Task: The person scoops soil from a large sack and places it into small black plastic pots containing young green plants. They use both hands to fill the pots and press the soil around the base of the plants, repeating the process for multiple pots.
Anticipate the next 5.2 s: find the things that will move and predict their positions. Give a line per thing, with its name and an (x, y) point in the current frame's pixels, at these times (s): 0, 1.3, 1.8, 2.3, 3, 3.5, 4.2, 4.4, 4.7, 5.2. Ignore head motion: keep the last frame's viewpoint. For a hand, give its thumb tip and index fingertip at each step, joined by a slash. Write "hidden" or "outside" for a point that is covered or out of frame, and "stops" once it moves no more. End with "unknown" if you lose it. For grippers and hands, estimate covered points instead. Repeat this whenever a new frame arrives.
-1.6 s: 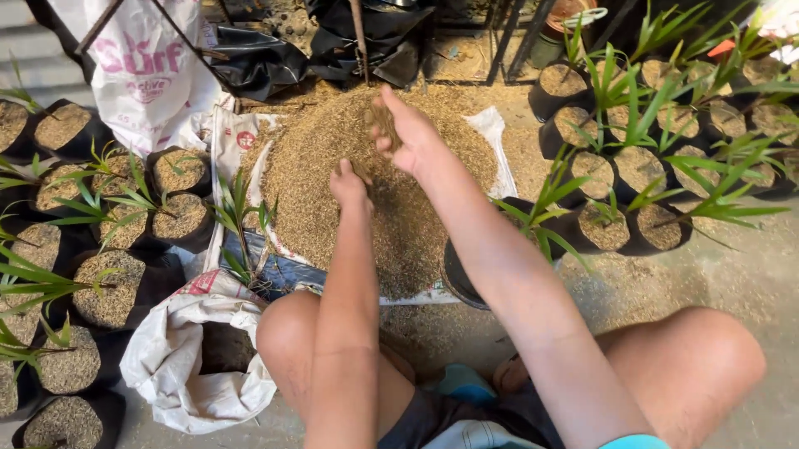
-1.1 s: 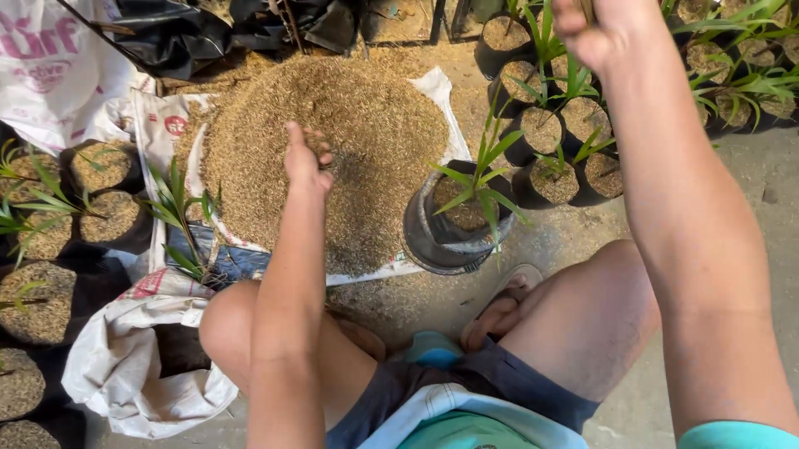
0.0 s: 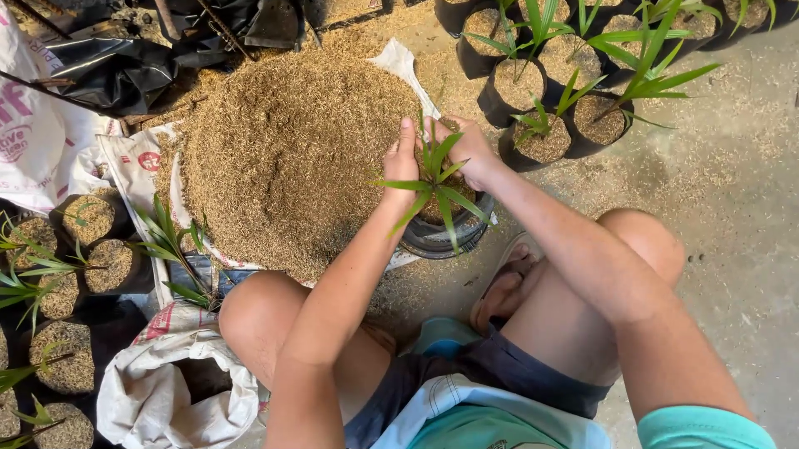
left hand: (407, 122)/(426, 141) (427, 167)/(412, 145) (423, 183)/(439, 149) (426, 180)/(435, 170) (427, 176)/(439, 174) (438, 175)/(454, 169) (407, 225)/(425, 221) (403, 226)/(429, 215) (416, 227)/(429, 201) (408, 216)/(431, 190)
right hand: (421, 117)/(424, 135) (446, 177)/(444, 138) (449, 178)/(440, 156) (445, 179)/(442, 161) (447, 173)/(441, 160) (454, 176)/(447, 162) (461, 221)/(456, 210) (456, 221)/(448, 213) (458, 197)/(451, 188) (449, 178)/(446, 180)

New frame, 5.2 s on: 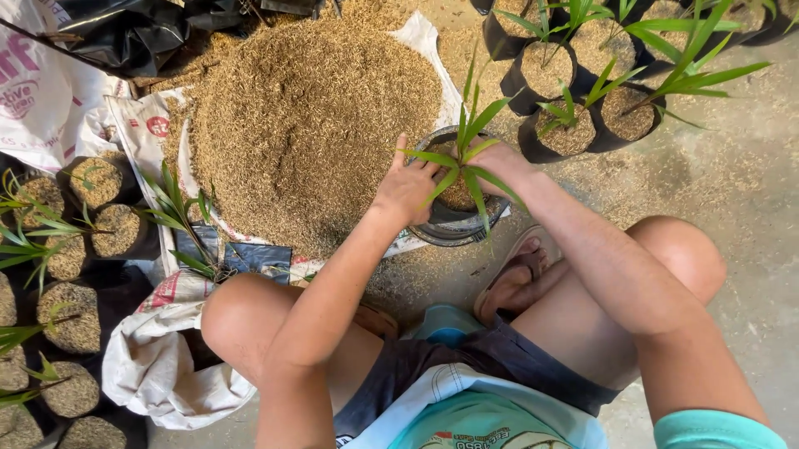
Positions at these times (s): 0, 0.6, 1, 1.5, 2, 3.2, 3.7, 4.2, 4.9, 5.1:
left hand: (419, 201)/(444, 176) (417, 203)/(430, 204) (418, 201)/(426, 194) (424, 187)/(448, 170) (406, 191)/(413, 190) (429, 235)/(453, 229) (337, 180)/(338, 174) (329, 193)/(320, 194) (324, 144)/(314, 137) (273, 149)/(277, 147)
right hand: (464, 165)/(460, 166) (478, 203)/(466, 201) (486, 188)/(462, 176) (482, 168)/(462, 151) (489, 189)/(472, 179) (486, 149)/(502, 147) (466, 282)/(464, 273) (356, 165)/(370, 156) (361, 147)/(356, 153) (343, 132)/(338, 138)

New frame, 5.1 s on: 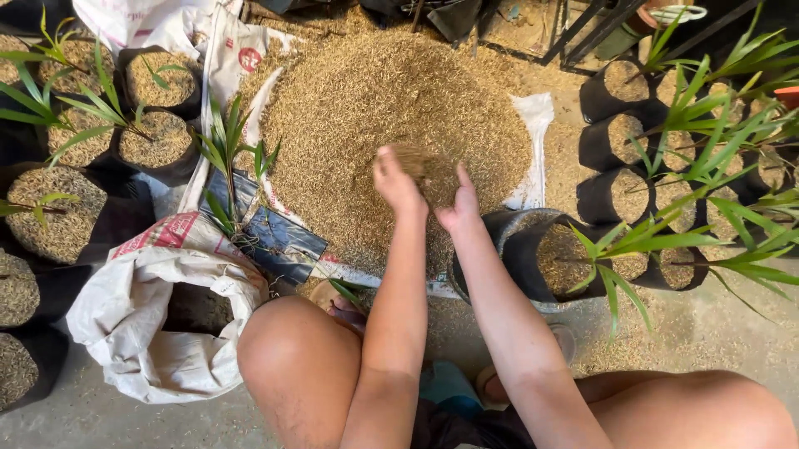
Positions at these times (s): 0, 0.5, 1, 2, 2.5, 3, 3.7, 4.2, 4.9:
left hand: (401, 149)/(398, 147) (388, 165)/(404, 170) (467, 172)/(462, 173) (377, 154)/(393, 154) (475, 166)/(489, 175) (558, 188)/(570, 200) (568, 231)/(572, 210) (550, 234)/(563, 211) (564, 248)/(595, 241)
right hand: (454, 161)/(441, 162) (450, 149)/(463, 150) (481, 119)/(486, 118) (518, 38)/(490, 47) outside (612, 201)/(601, 201) (588, 226)/(574, 221) (595, 243)/(584, 214) (601, 255)/(582, 238)

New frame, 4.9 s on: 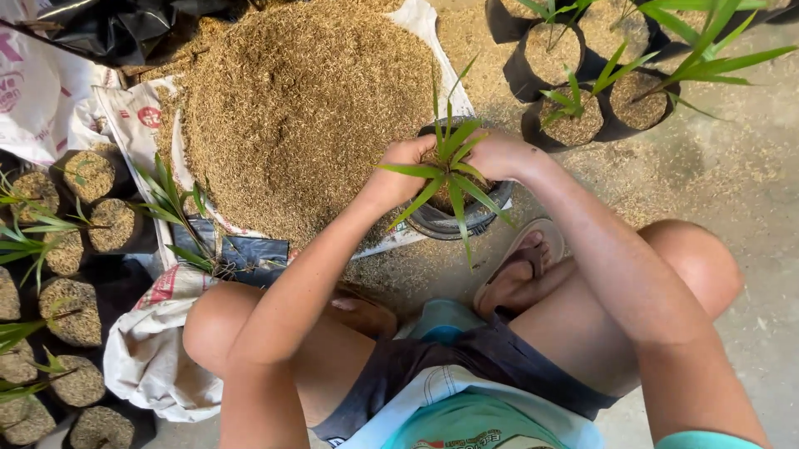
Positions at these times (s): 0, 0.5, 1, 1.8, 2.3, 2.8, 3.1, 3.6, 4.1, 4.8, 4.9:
black plastic bucket: (457, 200) (457, 200) (457, 200) (457, 200) (457, 200) (458, 183) (458, 183) (451, 185) (458, 186) stops
left hand: (435, 169)/(460, 148) (438, 159)/(452, 151) (439, 163)/(454, 152) (443, 225)/(425, 196) (458, 222)/(440, 175) (411, 193)/(402, 197) (411, 190)/(401, 190) (398, 191)/(395, 188) (461, 307)/(458, 302) (393, 209)/(399, 208) (369, 188)/(383, 195)
right hand: (467, 160)/(456, 149) (462, 149)/(451, 131) (465, 148)/(449, 132) (466, 198)/(462, 196) (460, 181)/(463, 168) (500, 159)/(509, 175) (500, 155)/(509, 163) (499, 151)/(508, 164) (490, 135)/(502, 132) (506, 108)/(510, 100) (509, 95)/(495, 93)

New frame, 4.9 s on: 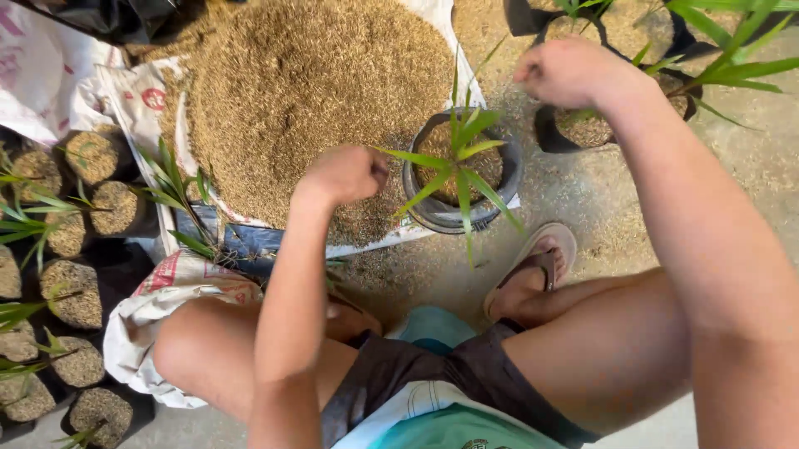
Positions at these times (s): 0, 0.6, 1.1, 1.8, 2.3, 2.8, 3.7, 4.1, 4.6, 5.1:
left hand: (375, 185)/(389, 192) (422, 206)/(436, 186) (436, 213)/(455, 176) (435, 212)/(445, 172) (439, 216)/(441, 173) (439, 216)/(447, 165) (419, 201)/(434, 193) (416, 201)/(445, 179) (404, 186)/(433, 165) (401, 191)/(420, 187)
right hand: (524, 95)/(510, 91) (458, 169)/(463, 167) (454, 180)/(470, 187) (491, 207)/(490, 214) (500, 186)/(492, 180) (486, 177)/(481, 174) (506, 209)/(503, 211) (494, 218)/(478, 210) (504, 202)/(493, 185) (544, 153)/(522, 137)

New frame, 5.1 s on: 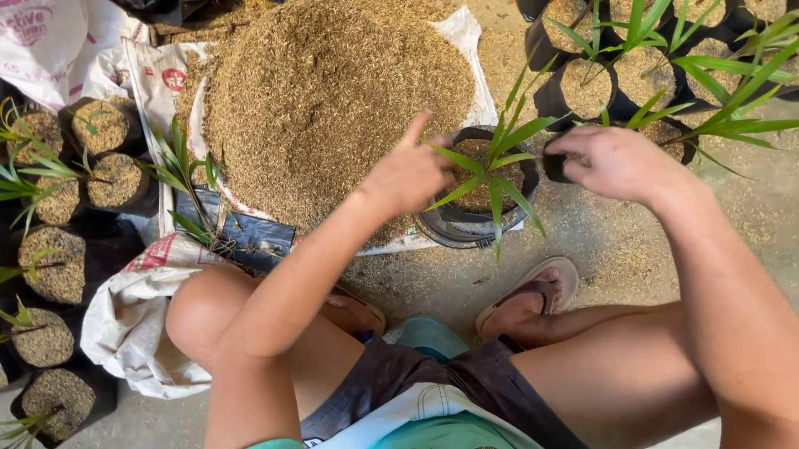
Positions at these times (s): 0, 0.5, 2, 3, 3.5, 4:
left hand: (423, 190)/(441, 189) (315, 154)/(310, 148) (300, 129)/(319, 137) (294, 133)/(306, 108) (308, 126)/(315, 115) (351, 105)/(364, 110)
right hand: (566, 168)/(545, 152) (485, 296)/(473, 296) (349, 122)/(356, 128) (363, 106)/(336, 97) (346, 1)/outside outside

